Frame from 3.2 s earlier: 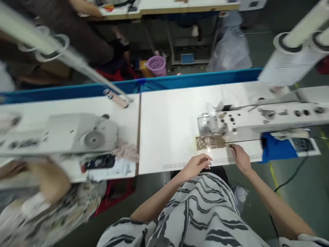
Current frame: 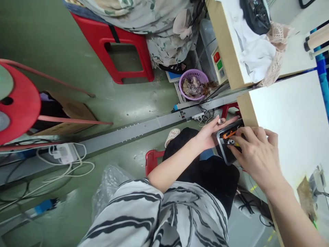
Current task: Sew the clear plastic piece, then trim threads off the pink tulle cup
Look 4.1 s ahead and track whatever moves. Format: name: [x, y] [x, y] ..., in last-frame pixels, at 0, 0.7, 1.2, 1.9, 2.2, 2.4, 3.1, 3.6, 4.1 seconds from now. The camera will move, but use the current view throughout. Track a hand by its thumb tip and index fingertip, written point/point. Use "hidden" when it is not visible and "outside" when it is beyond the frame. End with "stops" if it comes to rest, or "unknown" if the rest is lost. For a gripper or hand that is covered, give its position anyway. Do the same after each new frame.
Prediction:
black plastic tool drawer: [231, 141] [230, 140] [219, 141] [229, 140] [232, 141] [231, 140] [235, 143] [233, 138] [236, 139]
small metal bobbin: [221, 121] [220, 120] [221, 120] [218, 119] [216, 118] [209, 118] [298, 174] outside outside
left hand: [220, 116]/[223, 123] [219, 116]/[221, 123] [218, 116]/[224, 121] [217, 114]/[222, 123] [214, 113]/[217, 122] [207, 110]/[211, 121] [235, 145]/[239, 139] [236, 146]/[229, 132] [240, 144]/[232, 128]
right hand: [234, 142]/[234, 142] [247, 136]/[243, 140] [223, 133]/[224, 139] [242, 140]/[240, 139] [250, 141]/[246, 141] [235, 140]/[240, 144] [307, 182]/[298, 174] outside outside

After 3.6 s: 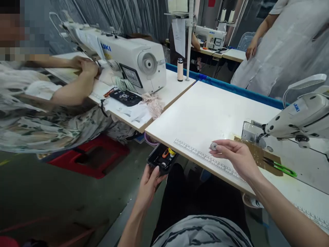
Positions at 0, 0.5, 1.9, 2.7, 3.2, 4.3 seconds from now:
small metal bobbin: [213, 146] [220, 151] [199, 215] [178, 219] [197, 219] hidden
left hand: [158, 165]/[158, 157] [160, 161]/[158, 153] [196, 224]/[198, 205] [181, 214]/[181, 207] [197, 198]/[198, 212] [247, 211]/[227, 216]
right hand: [217, 147]/[213, 144] [223, 153]/[220, 150] [203, 210]/[200, 219] [176, 221]/[182, 223] [225, 230]/[221, 229] outside/[293, 171]

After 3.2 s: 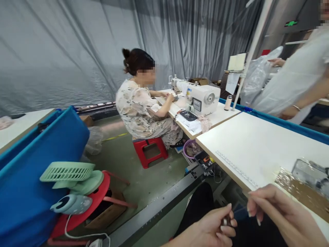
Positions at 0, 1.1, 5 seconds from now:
left hand: [228, 203]/[228, 216] [275, 195]/[258, 205] [240, 230]/[240, 243]
right hand: [254, 200]/[251, 206] outside unknown

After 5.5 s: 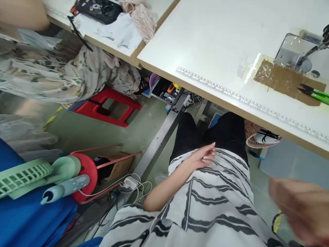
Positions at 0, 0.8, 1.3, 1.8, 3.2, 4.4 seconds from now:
pale pink thread: hidden hidden hidden [180, 132] [163, 149] [144, 134]
left hand: [216, 143]/[212, 150] [221, 156]/[215, 162] [220, 153]/[214, 159] [166, 92]/[169, 91] [164, 152]/[174, 155] [155, 143]/[166, 140]

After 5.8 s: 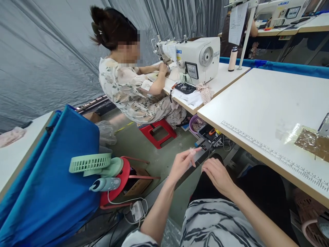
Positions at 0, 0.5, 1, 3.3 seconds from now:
pale pink thread: [193, 152] [197, 155] [204, 161] hidden
left hand: [195, 155]/[202, 162] [205, 164]/[213, 164] [201, 162]/[208, 165] [199, 138]/[199, 143]
right hand: [205, 168]/[203, 173] [209, 170]/[208, 175] [210, 169]/[209, 172] [197, 155]/[201, 155]

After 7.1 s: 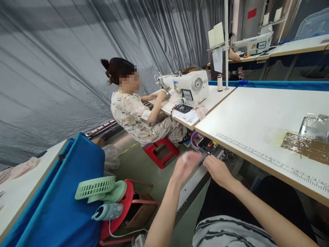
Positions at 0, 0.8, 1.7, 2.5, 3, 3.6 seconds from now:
pale pink thread: [185, 160] [209, 169] [199, 190] [185, 168] [207, 201] [196, 173]
left hand: [193, 157]/[205, 162] [214, 171]/[212, 179] [202, 182]/[210, 186] [195, 169]/[209, 184] [216, 196]/[218, 202] [205, 178]/[209, 179]
right hand: [205, 163]/[204, 168] [211, 173]/[210, 177] [207, 174]/[207, 178] [211, 183]/[210, 188] [214, 185]/[211, 189] [212, 186]/[210, 189]

